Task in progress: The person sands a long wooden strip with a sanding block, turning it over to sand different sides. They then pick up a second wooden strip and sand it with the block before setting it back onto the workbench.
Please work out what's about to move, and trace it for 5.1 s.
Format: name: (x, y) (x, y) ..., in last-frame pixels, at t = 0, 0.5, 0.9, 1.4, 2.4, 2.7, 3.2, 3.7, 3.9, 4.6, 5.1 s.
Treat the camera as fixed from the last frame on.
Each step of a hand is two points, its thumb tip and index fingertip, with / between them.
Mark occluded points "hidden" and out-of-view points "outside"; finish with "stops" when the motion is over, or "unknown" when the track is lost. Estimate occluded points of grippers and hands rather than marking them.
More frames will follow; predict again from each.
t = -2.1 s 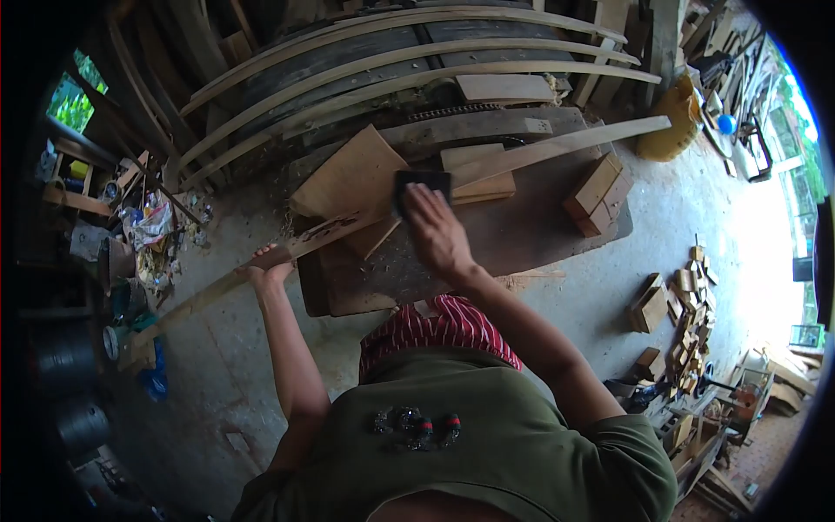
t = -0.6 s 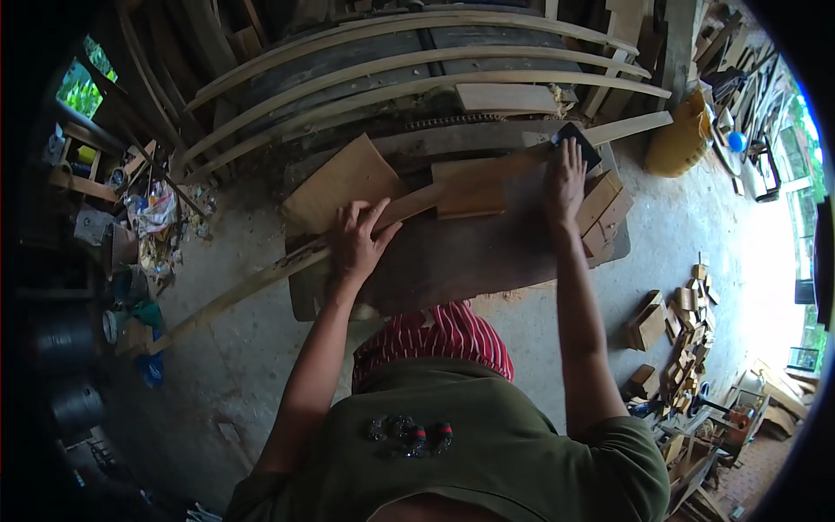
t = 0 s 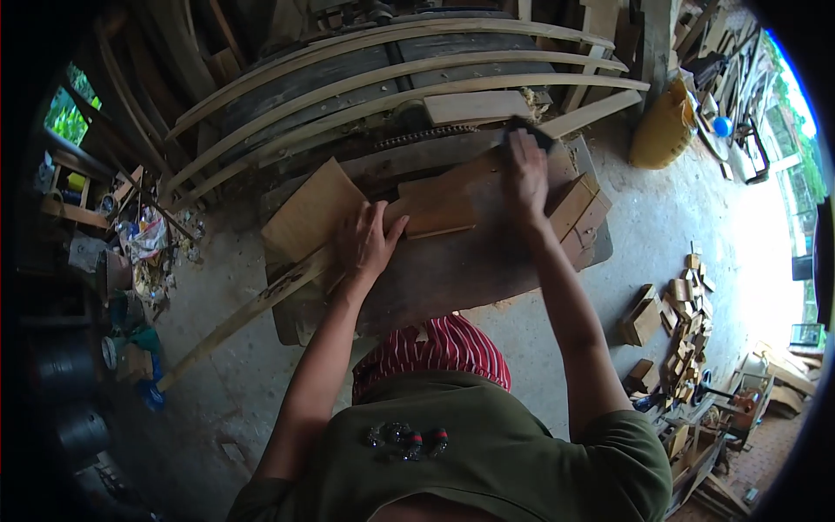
long wooden strip: (394, 213) (410, 202) (418, 198) (429, 191) (430, 198) (432, 196) (436, 194) (436, 193) (432, 192) (432, 203) (431, 205)
dark sanding block: (528, 138) (542, 121) (577, 103) (617, 98) (627, 103) (611, 108) (617, 110) (634, 110) (650, 110) (575, 122) (614, 106)
left hand: (405, 217)/(387, 207) (404, 215)/(386, 204) (403, 216)/(383, 204) (407, 218)/(380, 205) (406, 222)/(378, 207) (406, 222)/(378, 205) (408, 219)/(381, 205) (407, 219)/(380, 204) (408, 214)/(380, 203) (394, 235)/(378, 237) (395, 241)/(377, 246)
right hand: (506, 158)/(514, 132) (526, 147)/(528, 118) (563, 116)/(562, 101) (604, 100)/(600, 96) (609, 105)/(616, 109) (603, 108)/(597, 109) (614, 128)/(609, 110) (625, 124)/(626, 108) (638, 119)/(641, 105) (579, 142)/(569, 126) (613, 124)/(606, 106)

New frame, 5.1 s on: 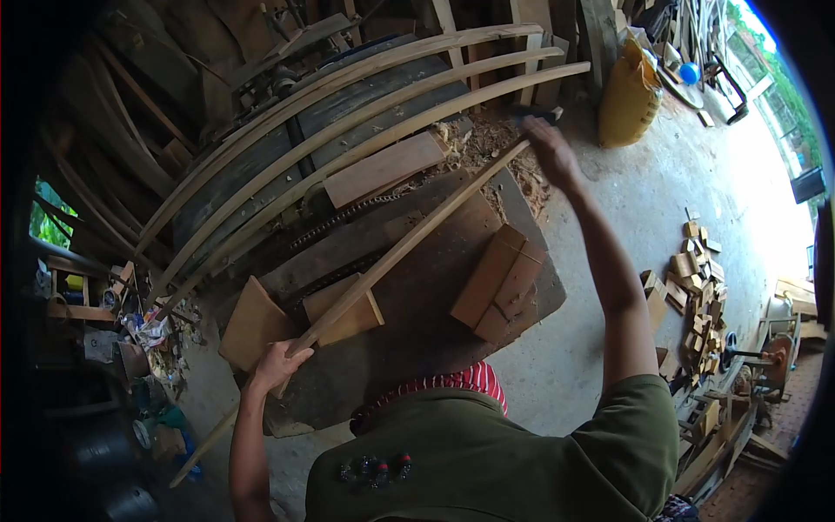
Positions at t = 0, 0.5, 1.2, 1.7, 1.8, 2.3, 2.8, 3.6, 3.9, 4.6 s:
long wooden strip: (342, 305) (343, 309) (323, 334) (309, 325) (311, 321) (318, 321) (295, 337) (303, 325) (317, 310) (284, 341)
dark sanding block: (534, 117) (439, 187) (462, 143) (477, 165) (473, 158) (399, 226) (400, 224) (329, 282) (355, 280) (372, 263)
left hand: (311, 353)/(302, 356) (319, 347)/(313, 341) (407, 264)/(404, 267) (281, 377)/(256, 335) (267, 383)/(245, 355) (324, 331)/(304, 324) (223, 402)/(197, 396) (171, 447)/(179, 445) (170, 443)/(179, 439) (172, 436)/(178, 431)
right hand: (537, 141)/(524, 121) (451, 209)/(435, 192) (466, 168)/(458, 143) (471, 182)/(465, 165) (468, 177)/(462, 159) (407, 256)/(387, 234) (413, 250)/(392, 231) (354, 315)/(323, 291) (359, 320)/(355, 275) (361, 283)/(352, 262)

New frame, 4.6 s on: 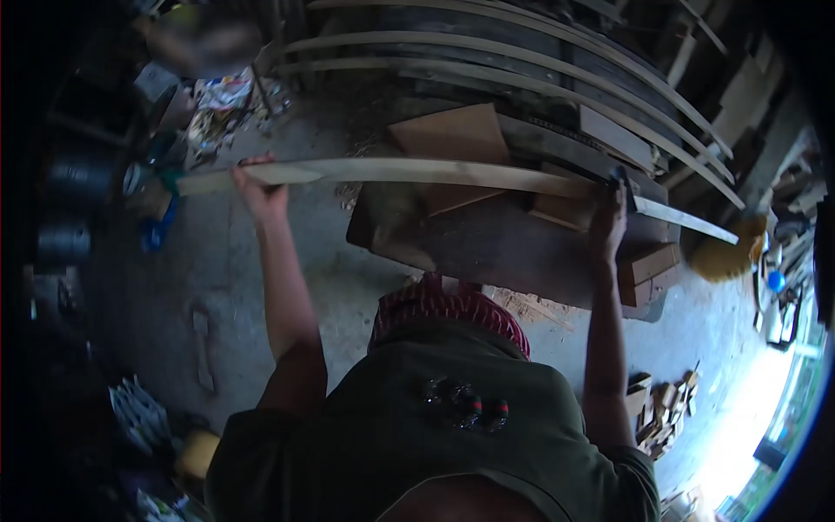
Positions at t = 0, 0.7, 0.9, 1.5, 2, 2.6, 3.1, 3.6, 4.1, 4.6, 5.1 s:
long wooden strip: (483, 175) (463, 177) (448, 180) (420, 184) (461, 184) (491, 193) (491, 185) (466, 189) (423, 188) (317, 186) (321, 187)
dark sanding block: (622, 189) (483, 169) (453, 174) (264, 192) (266, 192) (522, 175) (576, 184) (538, 173) (411, 170) (235, 193) (224, 187)
left hand: (228, 166)/(247, 164) (206, 198)/(221, 185) (202, 210)/(215, 188) (196, 213)/(208, 203) (210, 218)/(224, 207) (220, 181)/(227, 193) (250, 165)/(262, 162) (267, 205)/(292, 186) (278, 205)/(302, 191) (292, 183)/(305, 169) (309, 186)/(313, 177)
right hand: (601, 194)/(604, 176) (473, 199)/(471, 164) (456, 211)/(442, 180) (276, 222)/(253, 200) (275, 227)/(254, 205) (506, 198)/(511, 162) (555, 203)/(568, 174) (521, 201)/(524, 168) (427, 213)/(396, 187) (252, 221)/(229, 211) (245, 204)/(217, 200)

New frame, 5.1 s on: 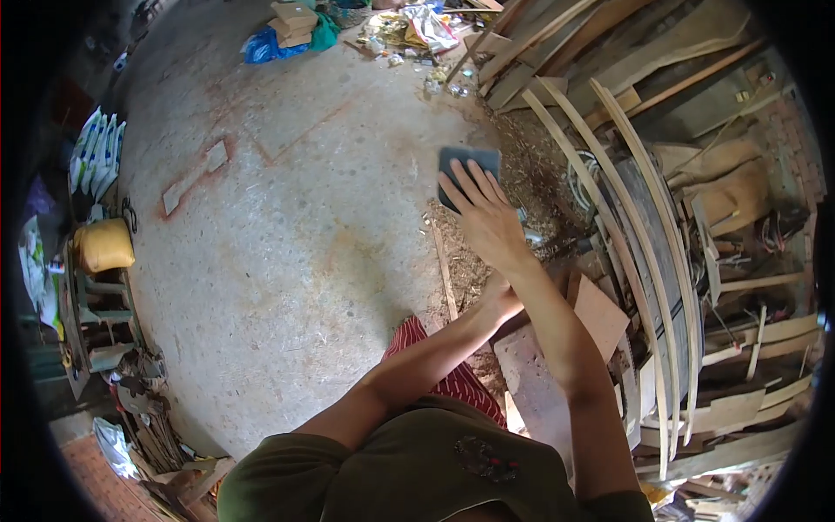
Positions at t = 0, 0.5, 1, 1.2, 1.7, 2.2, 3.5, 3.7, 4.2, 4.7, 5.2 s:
long wooden strip: (526, 277) (576, 355) (583, 375) (579, 369) (547, 339) (571, 356) (600, 379) (598, 380) (609, 394) (606, 392) (598, 385)
dark sanding block: (468, 174) (615, 384) (608, 396) (605, 394) (638, 427) (639, 418) (639, 433) (640, 432) (648, 436) (661, 457) (669, 473)
left hand: (519, 264)/(526, 260) (482, 216)/(509, 240) (570, 301)/(563, 317) (549, 279)/(558, 311) (451, 177)/(463, 211) (536, 269)/(538, 294) (555, 323)/(553, 329) (619, 407)/(631, 395) (603, 392)/(604, 384) (599, 388)/(600, 380) (592, 381)/(595, 374)
right hand: (466, 211)/(449, 174) (584, 394)/(607, 375) (580, 406)/(606, 387) (580, 411)/(604, 392) (618, 426)/(636, 418) (615, 417)/(640, 408) (624, 430)/(642, 424) (623, 428)/(642, 423) (631, 437)/(649, 429) (648, 455)/(663, 450) (662, 470)/(672, 466)

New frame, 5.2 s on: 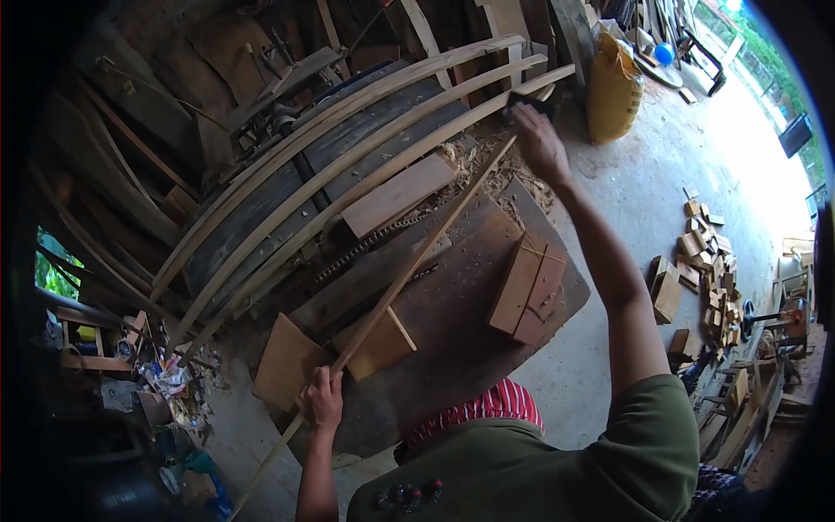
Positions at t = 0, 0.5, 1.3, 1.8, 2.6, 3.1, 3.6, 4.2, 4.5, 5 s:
long wooden strip: (350, 351) (355, 348) (358, 347) (352, 362) (364, 343) (369, 343) (362, 340) (358, 341) (348, 361) (342, 372)
dark sanding block: (530, 111) (544, 94) (493, 145) (449, 200) (516, 139) (544, 106) (497, 148) (436, 226) (497, 172) (485, 175)
left hand: (339, 373)/(328, 373) (339, 374)/(329, 373) (337, 375)/(327, 369) (352, 383)/(332, 368) (345, 381)/(330, 370) (351, 382)/(332, 374) (341, 380)/(324, 376) (345, 375)/(325, 375) (358, 371)/(337, 354) (309, 438)/(293, 439)
right hand: (522, 131)/(514, 108) (532, 109)/(527, 90) (490, 169)/(477, 146) (461, 235)/(433, 215) (511, 158)/(494, 138) (527, 123)/(525, 102) (496, 170)/(481, 150) (446, 257)/(424, 236) (484, 194)/(476, 170) (474, 193)/(464, 169)

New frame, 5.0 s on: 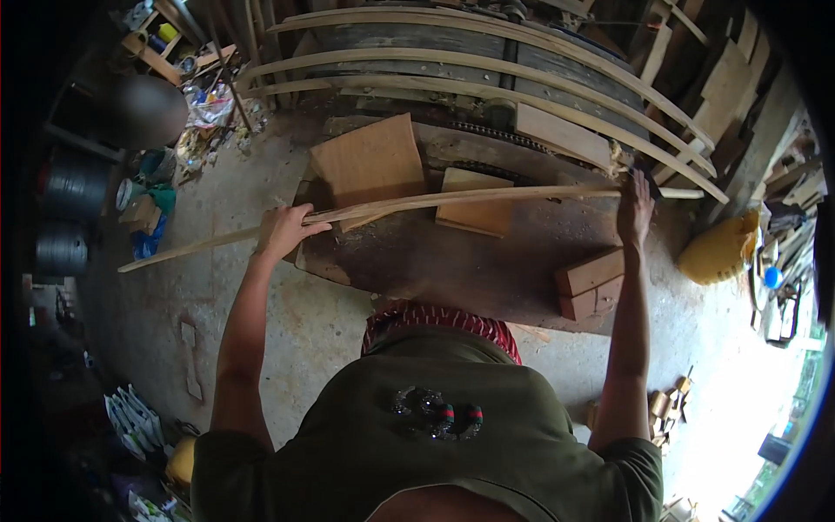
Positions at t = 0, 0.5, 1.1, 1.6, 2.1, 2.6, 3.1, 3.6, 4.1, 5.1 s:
long wooden strip: (417, 201) (407, 202) (401, 189) (380, 173) (383, 174) (375, 194) (361, 213) (365, 213) (370, 214) (324, 221)
dark sanding block: (641, 187) (502, 182) (563, 177) (562, 168) (407, 162) (500, 176) (395, 196) (231, 223) (388, 192) (183, 231)
left hand: (328, 227)/(309, 217) (336, 225)/(322, 213) (295, 197)/(280, 173) (192, 184)/(216, 168) (190, 181)/(206, 169) (177, 209)/(189, 198) (190, 244)/(200, 233) (195, 246)/(208, 229) (182, 230)/(194, 226) (162, 243)/(169, 230)
right hand: (624, 189)/(632, 169) (497, 215)/(491, 177) (539, 190)/(553, 165) (541, 182)/(553, 158) (391, 192)/(395, 156) (486, 193)/(498, 169) (397, 227)/(385, 198) (240, 249)/(224, 227) (381, 227)/(375, 192) (198, 255)/(178, 245)

